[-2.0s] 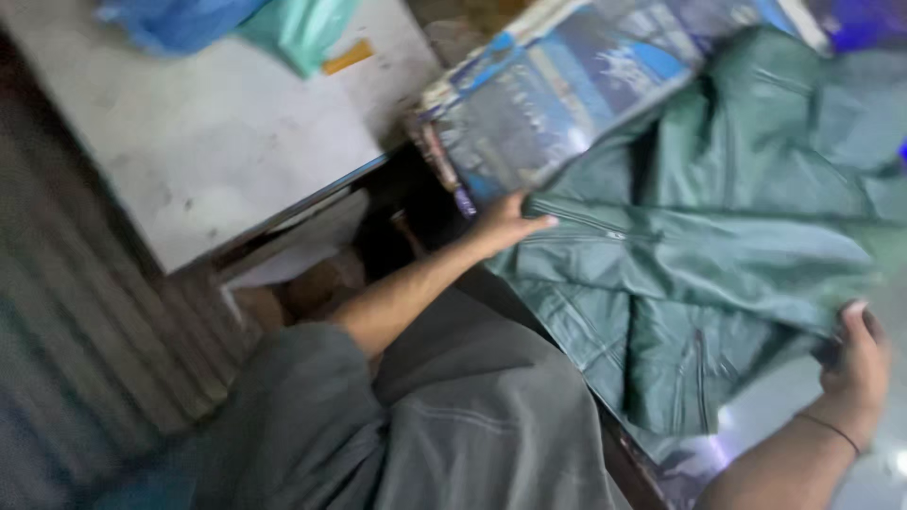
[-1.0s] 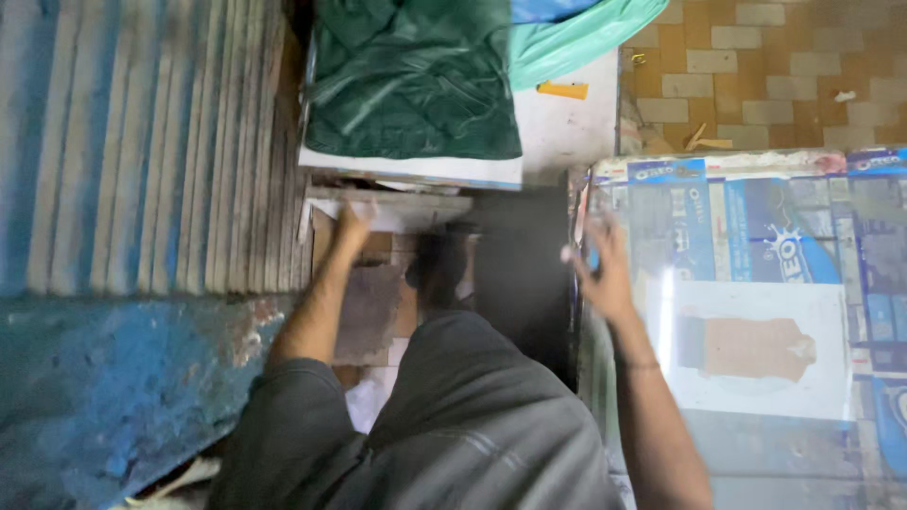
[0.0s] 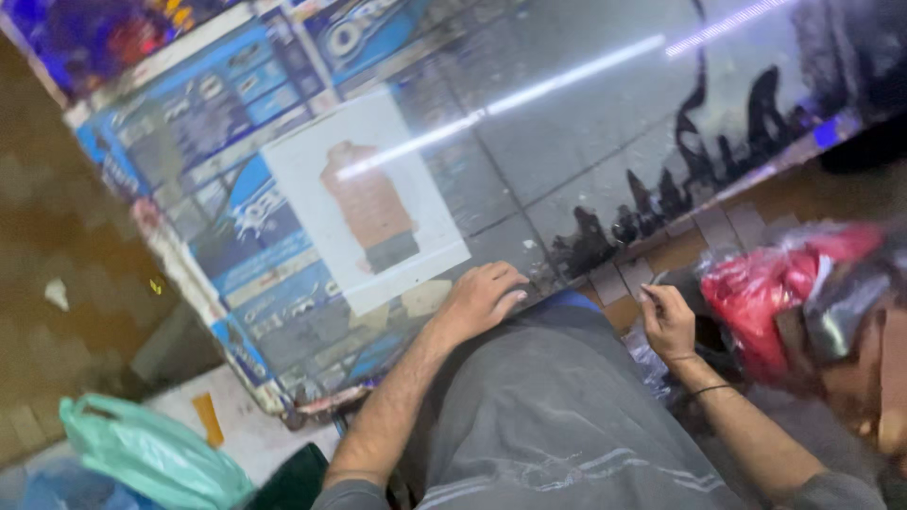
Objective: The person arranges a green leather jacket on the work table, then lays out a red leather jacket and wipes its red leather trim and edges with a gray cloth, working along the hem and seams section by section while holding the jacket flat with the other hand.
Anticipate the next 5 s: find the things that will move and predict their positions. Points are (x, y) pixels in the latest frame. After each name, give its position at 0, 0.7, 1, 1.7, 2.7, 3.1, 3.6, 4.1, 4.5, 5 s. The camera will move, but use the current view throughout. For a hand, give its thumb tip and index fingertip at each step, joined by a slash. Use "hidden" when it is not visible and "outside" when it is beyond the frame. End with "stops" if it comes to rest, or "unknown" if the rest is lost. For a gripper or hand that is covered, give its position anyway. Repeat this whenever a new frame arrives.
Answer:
gray leather jacket: hidden outside outside (777, 504) outside outside outside outside outside outside
left hand: (522, 298)/(522, 285) (561, 263)/(568, 257) (569, 259)/(569, 247) (868, 431)/outside outside outside outside outside outside outside
right hand: (642, 294)/(644, 284) (625, 475)/(622, 477) (687, 452)/(678, 455) (844, 509)/(798, 487) outside outside outside outside outside outside

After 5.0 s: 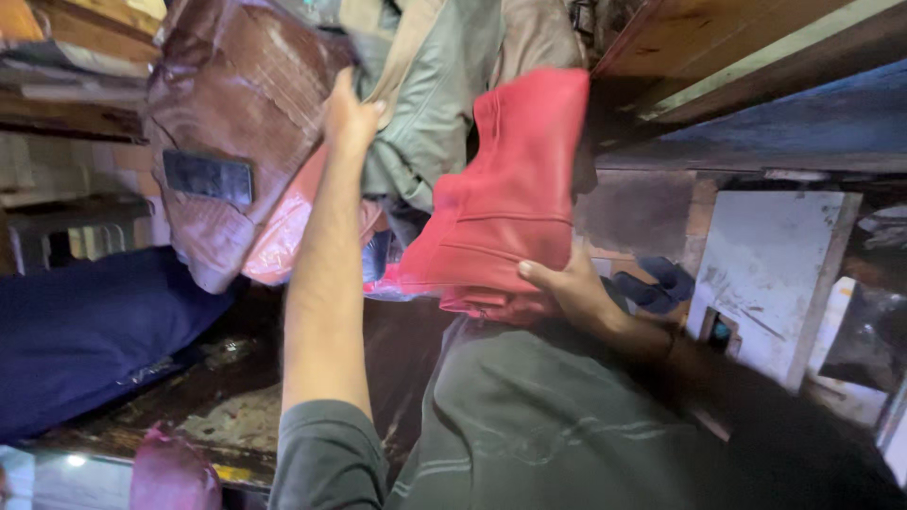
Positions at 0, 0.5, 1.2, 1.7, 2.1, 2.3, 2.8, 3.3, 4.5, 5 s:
red leather jacket: (503, 205) (519, 297) (391, 331) (392, 414) outside outside outside outside outside outside
gray leather jacket: (418, 99) (433, 149) (433, 149) hidden hidden hidden hidden hidden hidden hidden
left hand: (388, 96)/(352, 52) (526, 230)/(527, 199) (356, 389)/(358, 348) outside/(400, 474) outside outside outside outside unknown
right hand: (525, 263)/(523, 232) (533, 320)/(529, 299) (444, 379)/(408, 351) (501, 388)/(461, 422) outside outside outside outside outside outside

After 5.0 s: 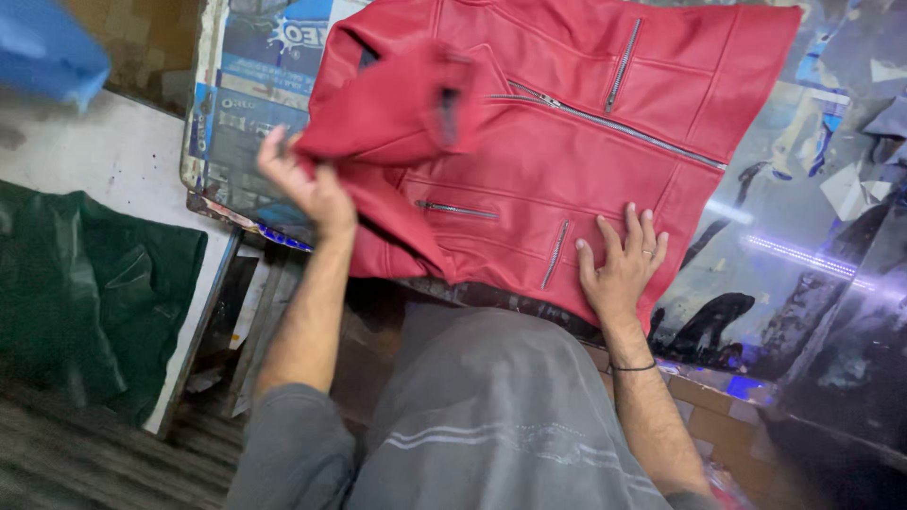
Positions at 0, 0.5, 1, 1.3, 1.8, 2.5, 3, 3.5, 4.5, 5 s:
red leather jacket: (539, 149) (527, 150) (503, 146) (486, 136) (435, 137) (454, 147) (455, 146) (446, 144) (441, 176) (412, 148)
left hand: (333, 153)/(290, 136) (351, 260)/(320, 249) (464, 141)/(452, 107) (447, 147)/(440, 128) (381, 287)/(384, 284) (466, 145)/(481, 112) (469, 152)/(477, 96) (423, 286)/(442, 274) (308, 134)/(332, 148) (237, 3)/(286, 13)
right hand: (579, 245)/(600, 222) (583, 210)/(603, 187) (536, 97)/(550, 96) (554, 105)/(571, 97) (691, 186)/(722, 194) (677, 174)/(678, 183) (689, 189)/(688, 203) (730, 203)/(730, 221) (686, 344)/(653, 328) (660, 217)/(642, 247)

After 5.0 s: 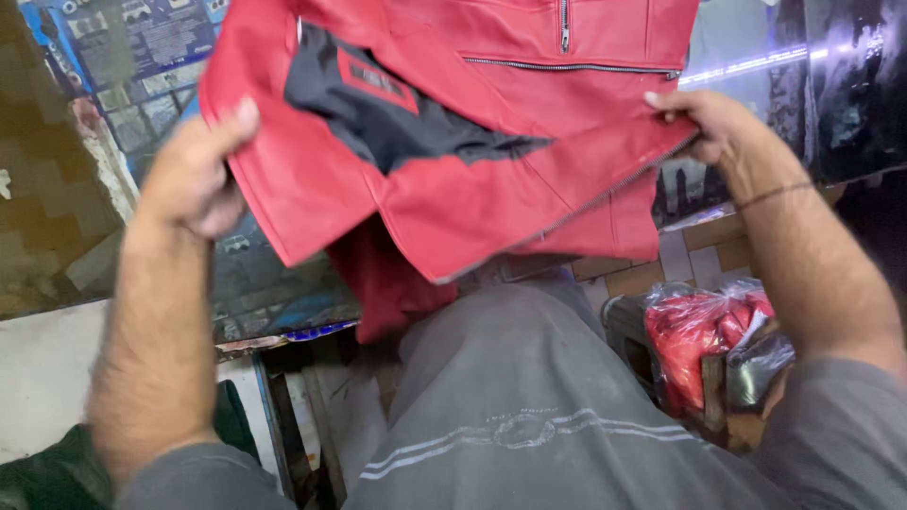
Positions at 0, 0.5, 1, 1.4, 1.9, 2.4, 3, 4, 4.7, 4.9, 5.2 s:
red leather jacket: (446, 142) (393, 28) (441, 101) (529, 78) (829, 29) stops
gray wiping cloth: outside outside outside outside outside outside (798, 126) (771, 141) (784, 149) (781, 152) (766, 157)
left hand: (245, 92)/(281, 82) (107, 81)/(124, 72) (347, 219)/(310, 204) (332, 249)/(257, 240) (707, 117)/(700, 66) (682, 102)/(661, 59) (772, 159)/(798, 89) (788, 130)/(765, 107) (764, 151)/(759, 151) (759, 164)/(757, 159) (750, 171)/(757, 158)
right hand: (671, 70)/(669, 106) outside (681, 67)/(701, 30) (596, 204)/(611, 154) outside outside (819, 139)/(842, 92) (793, 121)/(802, 110) (791, 157)/(791, 148) (791, 161)/(788, 157) (788, 167)/(785, 157)

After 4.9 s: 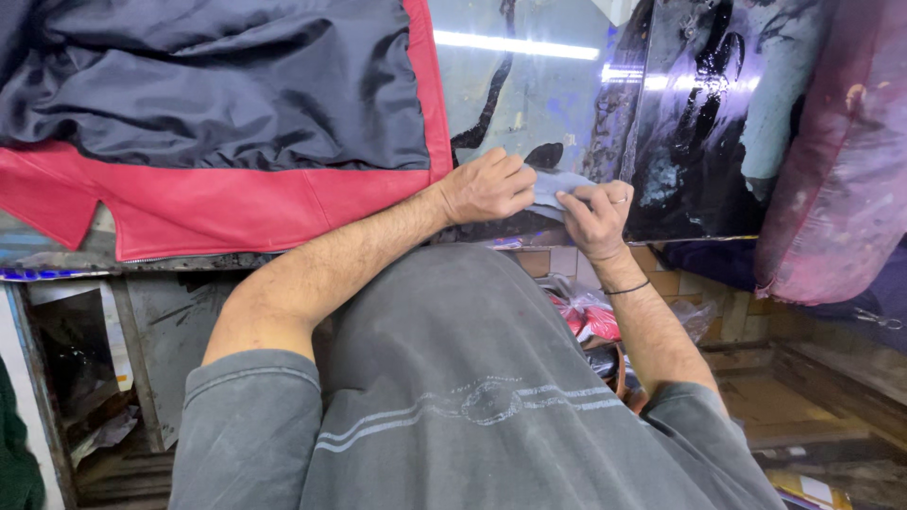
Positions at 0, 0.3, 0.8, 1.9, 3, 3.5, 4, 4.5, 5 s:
gray wiping cloth: (553, 191) (535, 192) (547, 192) (575, 200) (561, 188) (562, 197) (555, 198) (568, 187) (601, 179)
left hand: (516, 199)/(513, 194) (501, 206)/(510, 193) (526, 198)/(522, 157) (550, 228)/(569, 209) (554, 181)/(536, 164) (549, 200)/(541, 179) (543, 197)/(542, 174) (549, 215)/(563, 191) (552, 237)/(577, 224)
right hand: (569, 201)/(559, 198) (561, 208)/(553, 198) (548, 203)/(578, 173) (570, 206)/(599, 209) (582, 201)/(599, 180) (564, 194)/(582, 183) (548, 204)/(575, 188) (558, 202)/(597, 162) (616, 198)/(613, 152)

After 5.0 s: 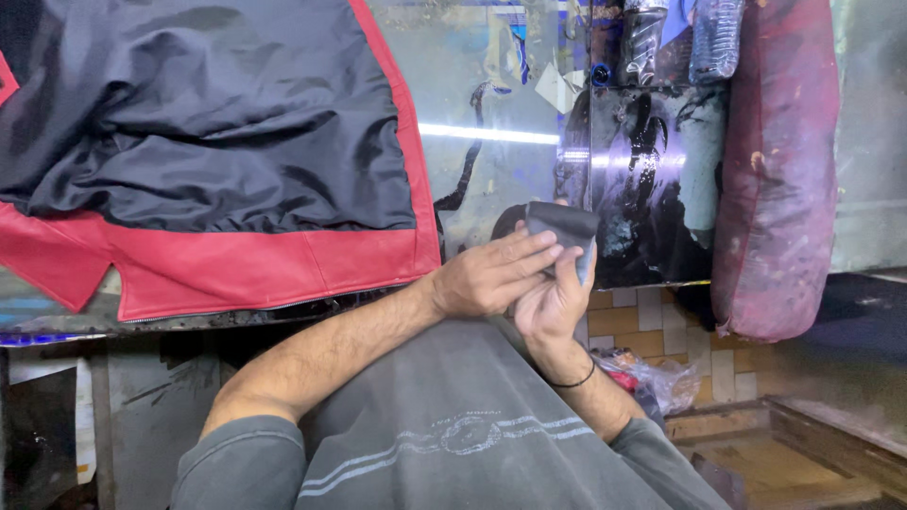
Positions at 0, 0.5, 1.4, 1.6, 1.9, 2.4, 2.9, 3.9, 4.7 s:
red leather jacket: (213, 156) (213, 156) (213, 156) (213, 156) (213, 156) (213, 156) (256, 210) (168, 165) (82, 138)
gray wiping cloth: (561, 234) (547, 249) (540, 272) (551, 275) (657, 250) (628, 256) (662, 252) (434, 200) (423, 225)
left hand: (525, 285)/(545, 272) (530, 259)/(513, 233) (527, 290)/(526, 257) (513, 297)/(522, 267) (427, 230)/(413, 183) (420, 224)/(408, 181) (417, 208)/(404, 182) (394, 98)/(398, 69) (422, 101)/(418, 99)
right hand: (576, 249)/(570, 213) (554, 257)/(564, 235) (554, 279)/(547, 257) (577, 271)/(572, 254) (639, 251)/(655, 249) (630, 258)/(641, 249) (656, 247)/(669, 240) (439, 199)/(434, 182) (426, 221)/(421, 204)

